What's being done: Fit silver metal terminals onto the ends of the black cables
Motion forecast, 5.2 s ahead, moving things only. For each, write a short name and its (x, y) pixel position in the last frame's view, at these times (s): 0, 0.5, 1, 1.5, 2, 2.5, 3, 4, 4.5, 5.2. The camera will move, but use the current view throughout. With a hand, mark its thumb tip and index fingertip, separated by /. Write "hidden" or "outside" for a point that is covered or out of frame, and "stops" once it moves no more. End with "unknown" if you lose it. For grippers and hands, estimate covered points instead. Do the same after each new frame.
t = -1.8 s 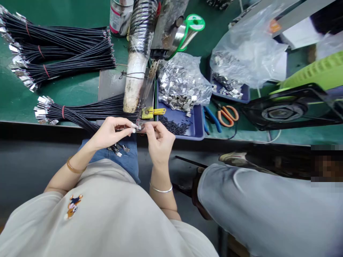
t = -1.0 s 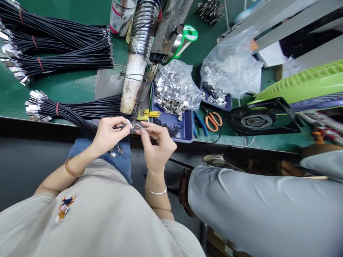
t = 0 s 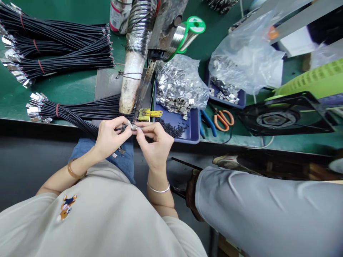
black cable: hidden (107, 131) (100, 119) (105, 121) (118, 131) (118, 131) (117, 129) (117, 129) (117, 128) (118, 125)
silver metal terminal: hidden hidden (177, 116) (173, 129) (134, 128) (132, 128) (131, 129) (133, 129) (138, 126) (134, 123)
left hand: (130, 128)/(130, 131) (118, 129)/(120, 129) (112, 117)/(115, 121) (114, 122)/(117, 124) (128, 130)/(129, 133) (128, 132)/(128, 135) (130, 134)/(129, 136) (129, 132)/(130, 135) (131, 131)/(130, 133) (132, 126)/(130, 129)
right hand: (137, 129)/(139, 134) (191, 129)/(192, 128) (175, 121)/(179, 123) (176, 128)/(184, 136) (137, 130)/(135, 132) (134, 132)/(132, 133) (137, 131)/(135, 132) (141, 136)/(137, 135) (142, 134)/(142, 135) (137, 132)/(135, 136)

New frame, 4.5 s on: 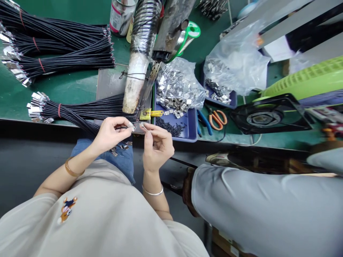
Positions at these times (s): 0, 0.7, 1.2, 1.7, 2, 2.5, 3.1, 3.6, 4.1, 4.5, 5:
left hand: (134, 130)/(133, 133) (135, 125)/(133, 129) (135, 121)/(134, 126) (134, 123)/(134, 126) (133, 126)/(134, 130) (133, 121)/(135, 125) (132, 124)/(135, 126) (133, 125)/(134, 127) (133, 125)/(134, 126) (133, 123)/(135, 125) (134, 122)/(135, 125)
right hand: (146, 133)/(145, 134) (141, 132)/(138, 135) (140, 129)/(137, 132) (139, 130)/(137, 134) (141, 127)/(140, 130) (140, 126)/(139, 129) (140, 126)/(139, 131) (139, 129)/(137, 133) (139, 126)/(138, 131) (139, 124)/(138, 129) (140, 126)/(140, 132)

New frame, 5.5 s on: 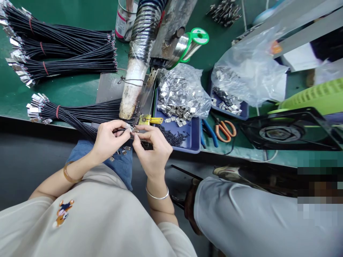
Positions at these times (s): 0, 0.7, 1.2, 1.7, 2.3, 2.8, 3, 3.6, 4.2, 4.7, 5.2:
black cable: (118, 131) (114, 142) (114, 140) (116, 137) (119, 136) (119, 135) (118, 133) (116, 134) stops
silver metal terminal: (133, 130) (134, 141) (127, 142) (131, 142) (135, 138) (136, 136) (135, 132) (131, 136) stops
left hand: (129, 131)/(131, 132) (123, 143)/(128, 148) (123, 142)/(127, 143) (131, 142)/(124, 146) (132, 141)/(128, 144) (132, 141)/(129, 142) (128, 139)/(130, 138) (128, 138)/(125, 138) (127, 139)/(125, 138) (128, 140)/(125, 141) (127, 137)/(129, 141)
right hand: (137, 135)/(136, 140) (139, 136)/(141, 140) (150, 137)/(147, 143) (166, 129)/(167, 132) (164, 131)/(164, 132) (166, 132)/(169, 135) (169, 129)/(171, 133) (135, 136)/(134, 134) (136, 137)/(135, 136) (137, 136)/(136, 135) (147, 140)/(147, 132)

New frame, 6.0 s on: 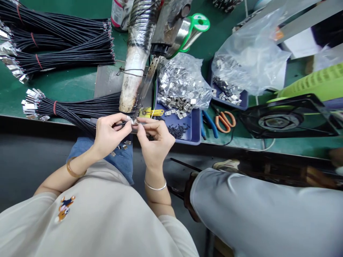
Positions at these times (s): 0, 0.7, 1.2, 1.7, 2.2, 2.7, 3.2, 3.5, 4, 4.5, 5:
black cable: (119, 124) (119, 124) (118, 138) hidden hidden hidden hidden hidden hidden hidden hidden
black cable: hidden hidden hidden (105, 132) (106, 123) (116, 130) (116, 130) (117, 129) (117, 128) (118, 125) (118, 123)
silver metal terminal: (135, 122) (133, 122) (133, 142) hidden hidden hidden hidden hidden hidden hidden hidden
silver metal terminal: hidden hidden hidden hidden (180, 115) (134, 128) (130, 126) (135, 127) (133, 126) (134, 122) (136, 120)
left hand: (130, 122)/(130, 126) (129, 122)/(130, 127) (126, 140)/(126, 145) (118, 131)/(120, 132) (118, 124)/(119, 127) (128, 131)/(128, 134) (128, 131)/(127, 134) (129, 131)/(130, 132) (128, 131)/(127, 133) (131, 124)/(131, 127) (134, 122)/(133, 124)
right hand: (139, 125)/(139, 129) (137, 124)/(136, 128) (158, 139)/(157, 139) (167, 118)/(169, 122) (181, 116)/(184, 123) (140, 130)/(137, 131) (133, 131)/(130, 133) (144, 135)/(139, 134) (136, 135)/(137, 136) (137, 130)/(136, 135) (137, 128)/(136, 132)

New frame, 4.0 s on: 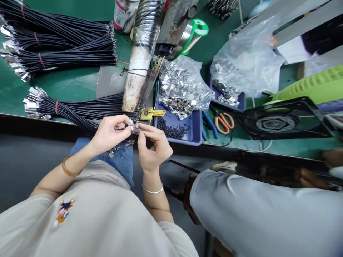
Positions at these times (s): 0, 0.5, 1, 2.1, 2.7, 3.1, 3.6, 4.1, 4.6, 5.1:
silver metal terminal: (136, 126) (138, 122) (139, 120) (139, 122) (139, 121) (139, 120) (138, 121) (138, 121) (136, 125) (135, 122)
left hand: (132, 130)/(130, 132) (134, 124)/(134, 127) (137, 121)/(136, 124) (133, 123)/(136, 124) (133, 123)/(136, 123) (133, 123)/(136, 122) (132, 124)/(137, 127) (133, 123)/(138, 126) (131, 126)/(132, 128) (131, 125)/(134, 125)
right hand: (140, 134)/(140, 135) (140, 130)/(139, 134) (141, 127)/(139, 131) (140, 126)/(140, 131) (141, 127)/(140, 132) (140, 125)/(139, 130) (141, 126)/(140, 132) (141, 125)/(139, 132) (139, 129)/(137, 134) (138, 126)/(136, 132)

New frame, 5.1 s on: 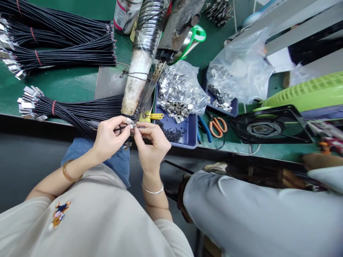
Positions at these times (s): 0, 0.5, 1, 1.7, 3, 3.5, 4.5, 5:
black cable: (120, 128) (120, 130) (119, 133) (117, 135) (115, 134) (120, 130) (122, 129) (120, 133)
silver metal terminal: (133, 125) (134, 126) (131, 135) (129, 133) (132, 134) (136, 129) (136, 126) (136, 132)
left hand: (130, 127)/(132, 127) (129, 128)/(131, 129) (128, 136)/(129, 140) (125, 135)/(124, 140) (127, 135)/(130, 139) (131, 130)/(132, 134) (132, 126)/(134, 130) (128, 133)/(131, 137)
right hand: (136, 129)/(134, 134) (138, 132)/(137, 135) (134, 134)/(132, 139) (164, 124)/(165, 126) (137, 134)/(135, 134) (143, 133)/(142, 134) (139, 127)/(140, 132) (175, 149)/(172, 141)

